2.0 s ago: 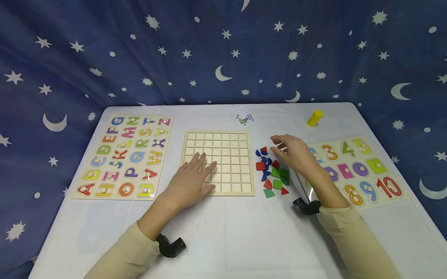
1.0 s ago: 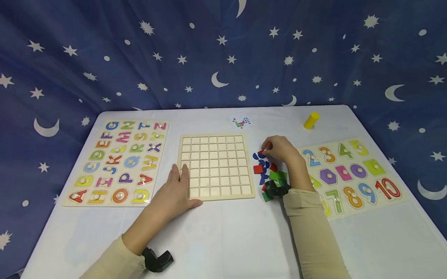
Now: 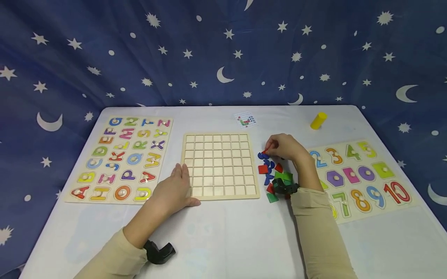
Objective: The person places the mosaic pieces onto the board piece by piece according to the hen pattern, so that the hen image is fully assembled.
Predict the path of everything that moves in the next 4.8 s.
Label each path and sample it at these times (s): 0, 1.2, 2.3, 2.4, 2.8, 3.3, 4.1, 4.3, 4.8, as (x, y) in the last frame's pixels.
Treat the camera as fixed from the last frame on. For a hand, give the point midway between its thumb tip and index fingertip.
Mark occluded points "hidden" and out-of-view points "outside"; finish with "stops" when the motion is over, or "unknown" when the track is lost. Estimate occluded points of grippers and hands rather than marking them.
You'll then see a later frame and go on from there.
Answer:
red triangle mosaic piece: (265, 151) (191, 150) (188, 153) stops
right hand: (265, 152) (194, 149) (189, 153) (189, 153) (189, 153) (193, 145) (276, 136) (274, 140) (272, 140)

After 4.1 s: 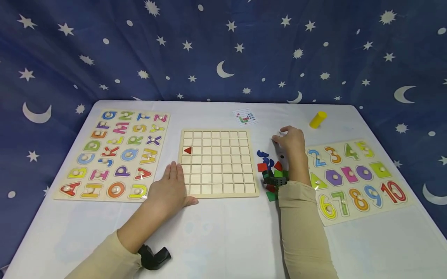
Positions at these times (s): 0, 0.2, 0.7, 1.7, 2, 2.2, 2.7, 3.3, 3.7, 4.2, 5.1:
red quarter-circle mosaic piece: hidden hidden hidden (262, 134) (241, 128) (225, 130) (196, 140) stops
right hand: (277, 134) (275, 137) (272, 137) (261, 129) (241, 126) (226, 129) (198, 138) (198, 142) (198, 142) (198, 141) (277, 148)

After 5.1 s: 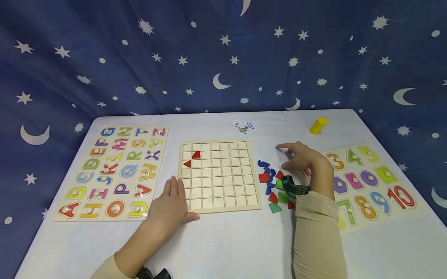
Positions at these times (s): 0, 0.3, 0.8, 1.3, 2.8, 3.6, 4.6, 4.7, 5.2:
white eye mosaic piece: hidden hidden (269, 151) (263, 148) (199, 161) (196, 162) stops
right hand: (277, 156) (271, 153) (264, 154) (262, 149) (197, 160) (195, 159) (195, 162) (195, 162) (201, 156)

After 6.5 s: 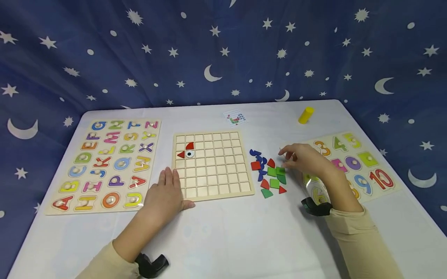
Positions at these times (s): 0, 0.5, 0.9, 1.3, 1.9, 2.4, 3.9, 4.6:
green square mosaic piece: (280, 170) (280, 173) (280, 173) (274, 163) (192, 161) (189, 164) stops
right hand: (279, 161) (279, 173) (278, 173) (272, 161) (193, 160) (191, 163) (230, 160) (269, 176)

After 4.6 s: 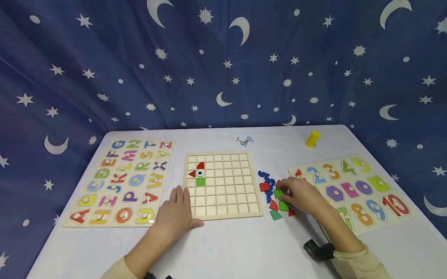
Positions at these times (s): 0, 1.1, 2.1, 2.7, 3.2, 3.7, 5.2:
green square mosaic piece: (279, 193) (254, 181) (202, 185) stops
right hand: (277, 195) (254, 180) (202, 181) (201, 187) (201, 189) (231, 174) (287, 196)

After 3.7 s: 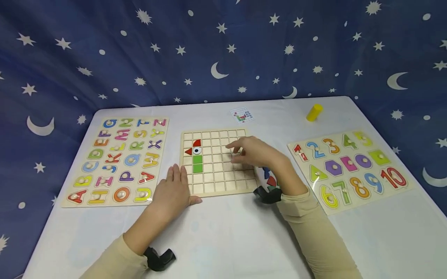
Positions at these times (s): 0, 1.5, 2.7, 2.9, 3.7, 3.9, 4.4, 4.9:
dark green quarter-circle mosaic piece: hidden (285, 175) (207, 175) (195, 177) stops
right hand: (227, 154) (285, 175) (209, 174) (196, 175) (198, 177) (198, 178) (199, 177) (204, 174)

